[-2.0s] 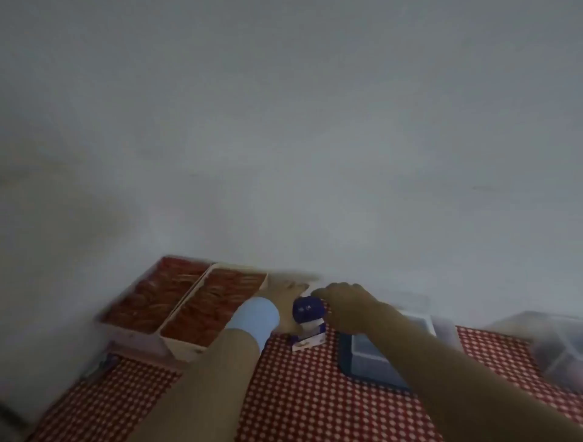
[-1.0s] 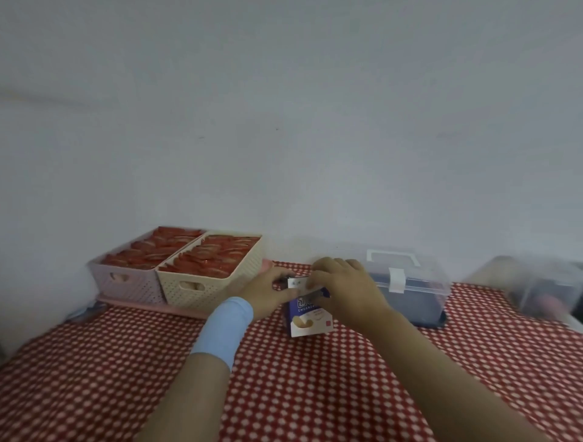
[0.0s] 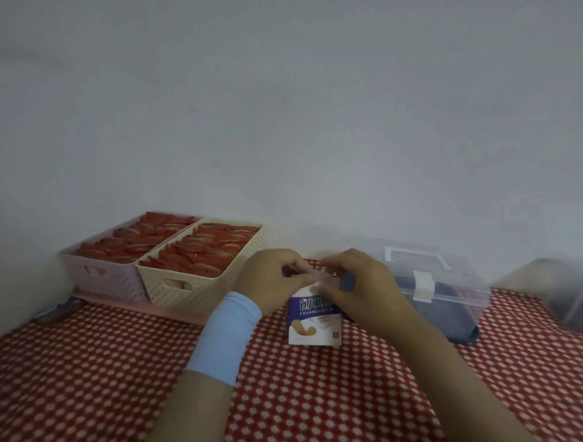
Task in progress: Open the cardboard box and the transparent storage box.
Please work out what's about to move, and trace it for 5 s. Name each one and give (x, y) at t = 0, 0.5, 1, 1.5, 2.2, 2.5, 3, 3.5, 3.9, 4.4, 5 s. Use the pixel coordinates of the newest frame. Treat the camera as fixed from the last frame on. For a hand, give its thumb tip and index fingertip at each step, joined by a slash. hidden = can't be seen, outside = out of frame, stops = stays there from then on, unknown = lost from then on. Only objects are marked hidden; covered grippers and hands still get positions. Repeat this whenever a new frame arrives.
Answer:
white and blue cardboard band-aid box: (314, 314) (317, 327) (318, 332) (317, 334) (317, 331) (316, 334) (305, 299) (302, 292) (300, 280) stops
left hand: (313, 275)/(313, 275) (320, 280)/(320, 281) (311, 258)/(313, 259) (320, 266)/(319, 263) (293, 284)/(303, 266) (291, 294)/(304, 274) (293, 296)/(295, 256) (319, 262)/(309, 226) (401, 284)/(402, 247) (402, 295)/(402, 259) (403, 217)/(404, 219)
right hand: (318, 283)/(319, 264) (330, 279)/(324, 282) (327, 278)/(323, 279) (336, 270)/(342, 258) (355, 277)/(338, 267) (344, 290)/(339, 293) (325, 276)/(320, 257) (344, 260)/(335, 242) (420, 311)/(416, 269) (427, 276)/(425, 273) (469, 241)/(499, 240)

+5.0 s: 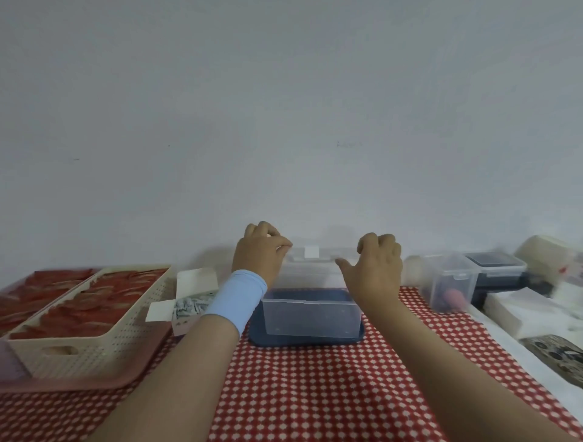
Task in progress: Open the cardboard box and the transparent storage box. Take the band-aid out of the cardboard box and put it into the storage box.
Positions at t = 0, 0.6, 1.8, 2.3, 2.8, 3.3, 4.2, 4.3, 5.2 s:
white and blue cardboard band-aid box: (194, 312) (194, 312) (198, 328) stops
bunch of white wrapped band-aids: hidden hidden hidden hidden hidden (210, 296) (219, 284) (219, 283) (225, 274)
left hand: (284, 242)/(288, 243) (291, 288)/(300, 266) (199, 333)/(192, 284) (200, 290)/(203, 274) (195, 296)/(211, 285) (208, 289)/(209, 287) (216, 276)/(234, 275) (218, 276)/(234, 277) (224, 264)/(241, 266)
right hand: (340, 255)/(360, 251) (329, 291)/(326, 243) (222, 292)/(212, 276) (216, 296)/(217, 298) (220, 296)/(226, 297) (215, 281)/(213, 281) (233, 262)/(223, 251) (230, 266)/(226, 245) (208, 305)/(227, 284)

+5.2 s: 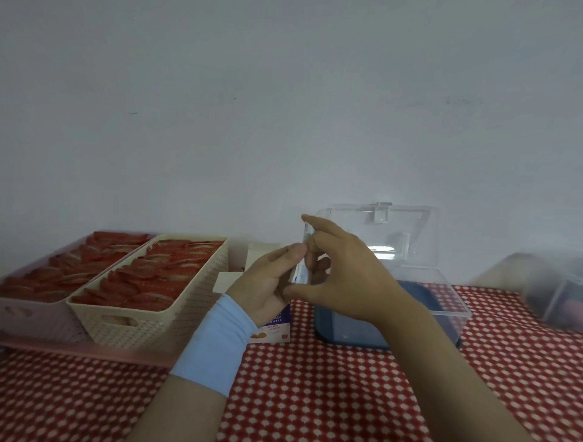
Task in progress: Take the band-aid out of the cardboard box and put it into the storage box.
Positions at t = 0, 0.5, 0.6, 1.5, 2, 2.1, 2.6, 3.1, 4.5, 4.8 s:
white and blue cardboard band-aid box: (271, 321) (271, 321) (271, 321) (271, 321) (271, 321) (271, 321) (271, 321) (269, 297) (259, 298) (259, 298)
bunch of white wrapped band-aids: (303, 257) (317, 272) (317, 272) (307, 265) (308, 271) (311, 276) (340, 260) (359, 267) (341, 323) (341, 323)
left hand: (303, 245)/(320, 248) (320, 262)/(332, 263) (320, 260)/(333, 260) (303, 249)/(323, 250) (305, 261)/(322, 255) (308, 265)/(324, 257) (303, 288)/(297, 253) (295, 298)/(287, 249) (328, 280)/(325, 297) (280, 263)/(279, 252)
right hand: (284, 292)/(307, 269) (331, 248)/(319, 249) (332, 247)/(325, 255) (297, 314)/(312, 272) (315, 241)/(311, 229) (317, 251)/(313, 227) (353, 250)/(346, 249) (368, 249)/(364, 255) (353, 288)/(358, 291) (297, 242)/(288, 239)

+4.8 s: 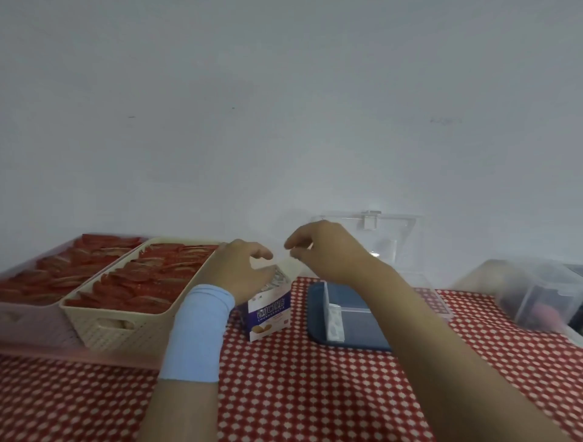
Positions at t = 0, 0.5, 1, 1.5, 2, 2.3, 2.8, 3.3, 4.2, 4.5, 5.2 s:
bunch of blue-printed wrapped band-aids: hidden hidden hidden (258, 271) (238, 241) (246, 242) (255, 247) (244, 242) (297, 252) (316, 252) (328, 258)
left hand: (277, 267)/(276, 257) (271, 298)/(268, 256) (260, 270)/(272, 260) (277, 271)/(277, 265) (243, 249)/(249, 245) (246, 248)/(252, 239) (254, 251)/(263, 246) (240, 248)/(254, 241) (293, 237)/(312, 242) (311, 245)/(326, 247) (325, 252)/(329, 257)
right hand: (294, 247)/(285, 244) (274, 278)/(276, 277) (281, 261)/(272, 256) (283, 263)/(283, 270) (274, 279)/(281, 279) (276, 277)/(283, 275) (280, 247)/(276, 245) (288, 243)/(284, 248) (301, 225)/(297, 221) (320, 233)/(325, 232) (304, 300)/(331, 276)

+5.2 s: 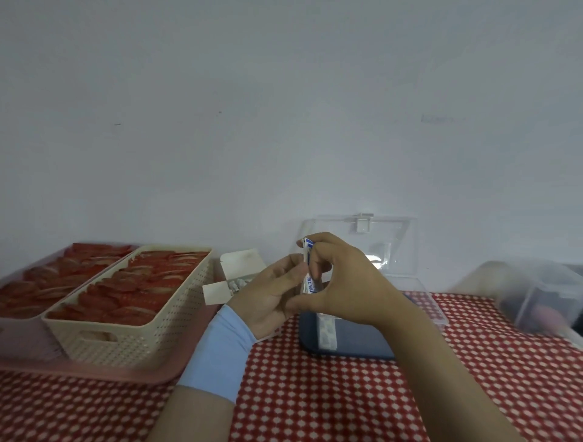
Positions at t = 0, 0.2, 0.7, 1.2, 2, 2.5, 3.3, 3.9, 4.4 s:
white and blue cardboard band-aid box: (246, 293) (246, 293) (246, 293) (246, 293) (246, 293) (246, 293) (248, 313) (247, 307) (247, 307)
bunch of blue-printed wrapped band-aids: (308, 266) (310, 268) (322, 283) (345, 282) (347, 333) (342, 331) stops
bunch of white wrapped band-aids: hidden hidden hidden hidden hidden hidden (272, 277) (272, 264) (288, 277)
left hand: (310, 259)/(316, 263) (307, 264)/(323, 261) (325, 285)/(323, 279) (315, 275)/(314, 282) (319, 292)/(319, 317) (320, 292)/(318, 313) (259, 301)/(254, 267) (248, 236)/(249, 234) (287, 263)/(309, 271)
right hand: (289, 309)/(317, 284) (301, 265)/(308, 247) (322, 270)/(316, 272) (350, 271)/(350, 280) (343, 311)/(352, 304) (352, 311)/(359, 310) (265, 279)/(277, 288) (287, 242)/(284, 249) (295, 257)/(286, 265)

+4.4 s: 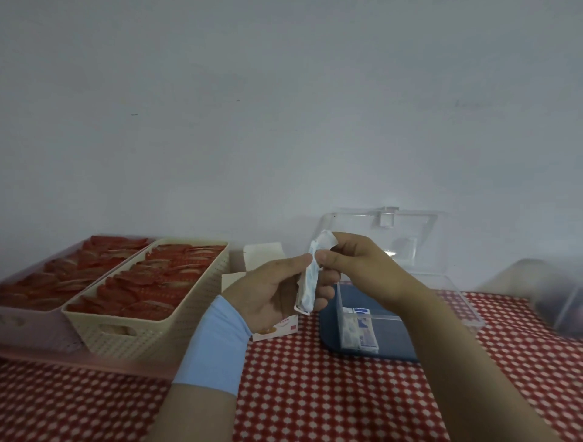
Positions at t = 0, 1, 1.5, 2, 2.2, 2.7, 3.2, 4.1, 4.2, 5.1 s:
bunch of white wrapped band-aids: (312, 273) (310, 266) (311, 276) (328, 268) (342, 269) (380, 289) (380, 327) (367, 331) stops
left hand: (311, 258)/(334, 267) (315, 258)/(328, 261) (313, 271)/(328, 266) (330, 268)/(329, 261) (344, 272)/(347, 267) (338, 272)/(333, 296) (348, 290)/(337, 307) (349, 283)/(343, 302) (326, 266)/(330, 283) (255, 269)/(266, 252)
right hand: (318, 252)/(309, 260) (293, 307)/(296, 204) (324, 254)/(313, 247) (343, 247)/(336, 244) (351, 258)/(350, 266) (389, 282)/(396, 291) (388, 321)/(392, 319) (402, 295)/(403, 305) (388, 268)/(388, 282) (271, 278)/(279, 280)

